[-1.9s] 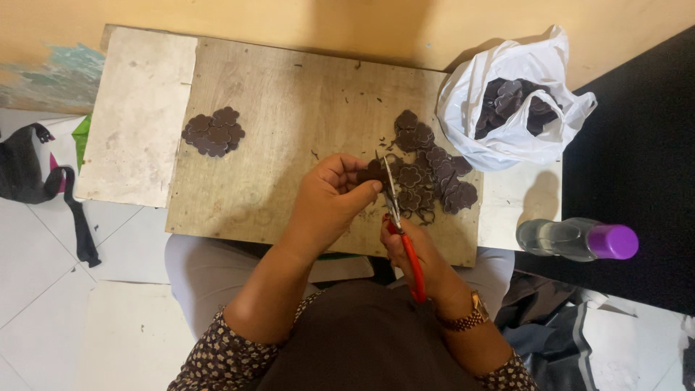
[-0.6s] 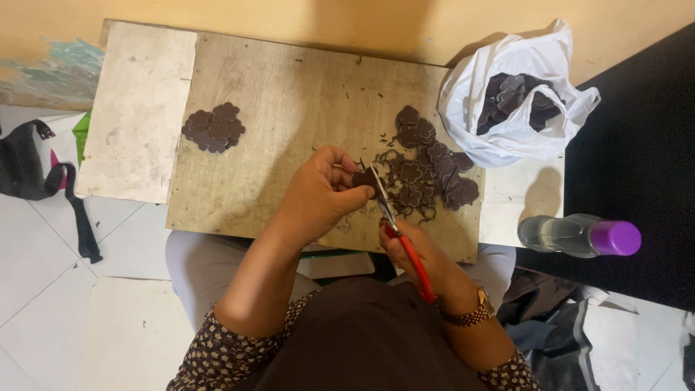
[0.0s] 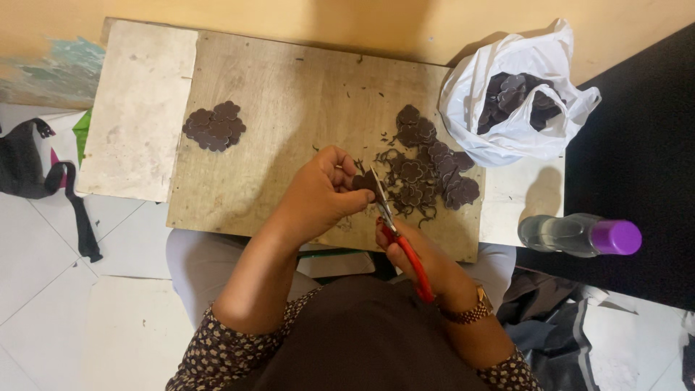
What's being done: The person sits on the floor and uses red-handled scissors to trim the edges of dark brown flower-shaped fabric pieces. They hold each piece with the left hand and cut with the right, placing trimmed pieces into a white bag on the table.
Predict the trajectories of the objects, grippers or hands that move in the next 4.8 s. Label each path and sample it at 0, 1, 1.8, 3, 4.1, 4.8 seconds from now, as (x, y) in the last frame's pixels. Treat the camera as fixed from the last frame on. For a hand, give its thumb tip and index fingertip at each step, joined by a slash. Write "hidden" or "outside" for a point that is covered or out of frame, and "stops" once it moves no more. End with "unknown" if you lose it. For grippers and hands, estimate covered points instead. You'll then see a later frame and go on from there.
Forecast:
dark brown flower-shaped fabric piece: (366, 185) (372, 185) (380, 189) (385, 188) (394, 197) (390, 197)
left hand: (369, 194)/(356, 174) (374, 195)/(365, 178) (382, 193)/(375, 187) (382, 193)/(381, 187) (391, 199)/(390, 195) (389, 194)/(388, 190)
right hand: (391, 249)/(384, 246) (397, 251)/(381, 243) (401, 253)/(379, 246) (407, 254)/(379, 241) (407, 249)/(384, 237) (404, 242)/(388, 237)

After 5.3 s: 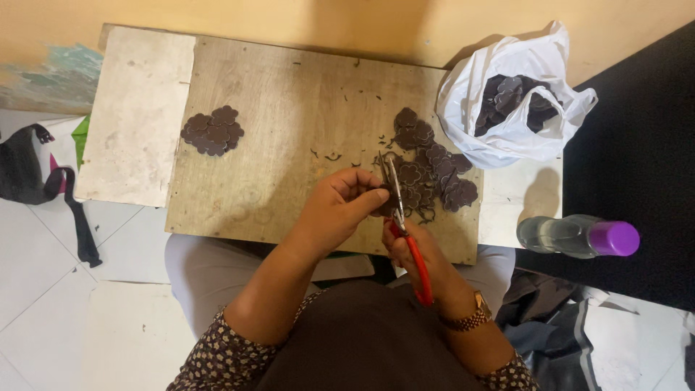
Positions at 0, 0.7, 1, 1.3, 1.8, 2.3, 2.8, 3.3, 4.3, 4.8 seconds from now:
red-handled scissors: (401, 223) (398, 225) (399, 227) (400, 228) (399, 228) (398, 227) (400, 228) (415, 219) (461, 209) (461, 211)
dark brown flower-shaped fabric piece: (383, 199) (376, 201) (376, 203) (374, 203) (372, 198) (372, 194) (369, 194) (375, 190) (207, 134) (209, 136)
left hand: (382, 194)/(384, 191) (378, 193)/(378, 194) (378, 196)/(381, 195) (378, 196)/(380, 195) (375, 193)/(375, 196) (379, 190)/(380, 193) (378, 191)/(379, 194) (373, 187)/(381, 183) (236, 123)/(183, 97) (261, 133)/(212, 102)
right hand: (398, 241)/(390, 246) (394, 243)/(392, 251) (394, 243)/(393, 253) (394, 244)/(395, 254) (394, 244)/(393, 255) (394, 243)/(393, 254) (395, 241)/(392, 252) (406, 227)/(401, 244) (441, 196)/(437, 213) (438, 202)/(435, 217)

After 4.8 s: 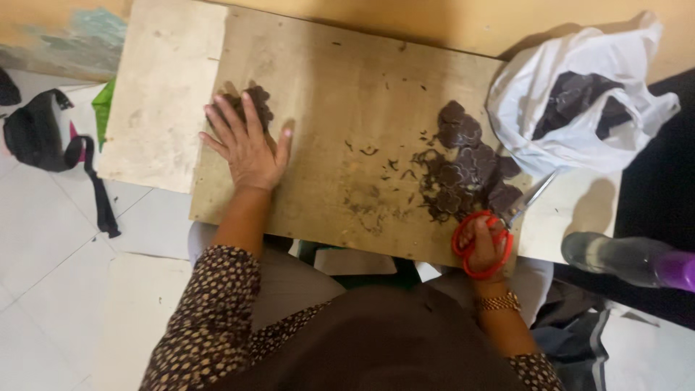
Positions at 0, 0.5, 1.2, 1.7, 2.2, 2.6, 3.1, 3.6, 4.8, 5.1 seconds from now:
red-handled scissors: (504, 220) (499, 223) (499, 225) (497, 225) (498, 225) (498, 225) (499, 224) (501, 203) (558, 183) (563, 184)
dark brown flower-shaped fabric piece: (453, 176) (453, 176) (456, 175) (446, 176) (449, 175) (446, 175) (445, 174) (459, 151) (471, 177) (479, 183)
left hand: (293, 120)/(242, 83) (450, 215)/(427, 147) (447, 181)/(449, 166) (445, 170)/(443, 162) (450, 169)/(448, 159) (448, 171)/(446, 160) (447, 168)/(444, 159) (443, 152)/(447, 136) (439, 180)/(461, 165) (433, 177)/(451, 165)
right hand: (479, 208)/(473, 223) (475, 215)/(467, 228) (473, 212)/(466, 225) (472, 211)/(463, 224) (473, 205)/(468, 216) (472, 210)/(466, 225) (473, 210)/(465, 227) (468, 186)/(457, 202) (484, 178)/(503, 182) (484, 178)/(506, 182)

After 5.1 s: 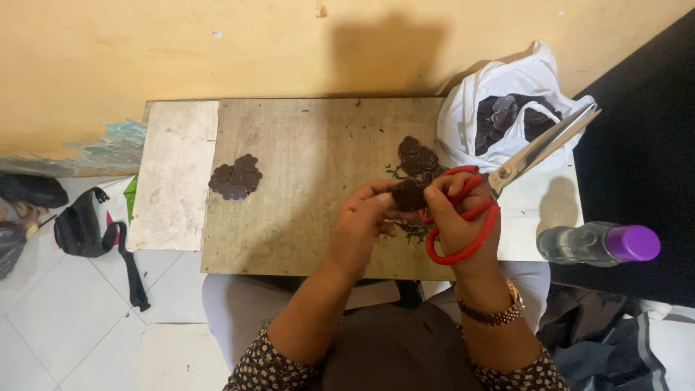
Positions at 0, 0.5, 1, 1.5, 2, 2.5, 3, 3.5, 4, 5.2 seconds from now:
red-handled scissors: (494, 186) (429, 217) (417, 230) (416, 228) (413, 227) (413, 226) (413, 226) (412, 227) (416, 227) (407, 235)
dark brown flower-shaped fabric piece: (409, 195) (388, 176) (393, 175) (395, 177) (396, 178) (395, 178) (395, 181) (390, 181) (389, 181) (380, 191)
left hand: (386, 200)/(402, 188) (386, 183)/(389, 178) (395, 182)/(391, 176) (398, 184)/(392, 178) (398, 186)/(393, 182) (398, 185)/(394, 182) (395, 186)/(392, 184) (391, 187)/(389, 182) (391, 189)/(388, 185) (382, 197)/(380, 189)
right hand: (431, 193)/(450, 193) (394, 240)/(401, 228) (396, 244)/(393, 236) (398, 237)/(391, 235) (400, 236)/(386, 231) (402, 237)/(384, 234) (405, 233)/(389, 241) (406, 236)/(395, 245) (409, 238)/(402, 247) (401, 251)/(400, 257)

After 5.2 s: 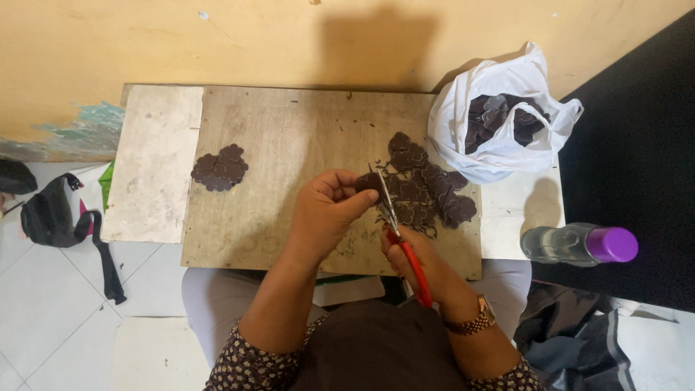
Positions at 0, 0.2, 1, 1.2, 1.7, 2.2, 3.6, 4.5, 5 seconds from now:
dark brown flower-shaped fabric piece: (370, 187) (374, 192) (377, 196) (382, 201) (381, 199) (381, 199) (388, 202) (395, 200) (387, 197)
left hand: (372, 193)/(370, 184) (375, 201)/(374, 193) (380, 201)/(382, 198) (384, 205)/(386, 203) (385, 204)/(388, 200) (383, 204)/(386, 199) (386, 198)/(388, 196) (391, 197)/(390, 194) (383, 192)/(380, 188)
right hand: (389, 248)/(388, 253) (392, 253)/(386, 251) (397, 256)/(385, 250) (402, 262)/(380, 246) (402, 254)/(385, 251) (405, 260)/(384, 248) (407, 261)/(382, 250) (398, 241)/(385, 233) (397, 240)/(387, 247)

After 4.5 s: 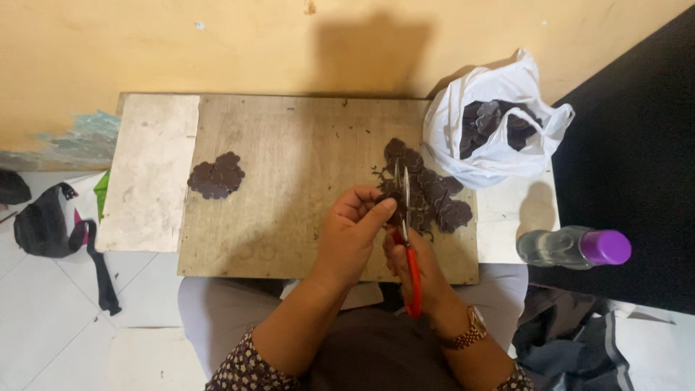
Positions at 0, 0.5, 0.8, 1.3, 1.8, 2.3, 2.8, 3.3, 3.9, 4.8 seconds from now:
dark brown flower-shaped fabric piece: (391, 206) (384, 203) (385, 204) (375, 203) (370, 202) (369, 204) (370, 205) (370, 206) (363, 203) (361, 202)
left hand: (387, 203)/(387, 200) (379, 198)/(376, 194) (381, 198)/(377, 197) (372, 197)/(368, 196) (371, 196)/(372, 193) (374, 201)/(371, 198) (376, 203)/(373, 200) (376, 204)/(373, 201) (369, 205)/(367, 192) (370, 203)/(358, 182)
right hand: (395, 247)/(382, 239) (394, 246)/(384, 253) (394, 246)/(386, 255) (388, 247)/(385, 257) (388, 247)/(385, 260) stops

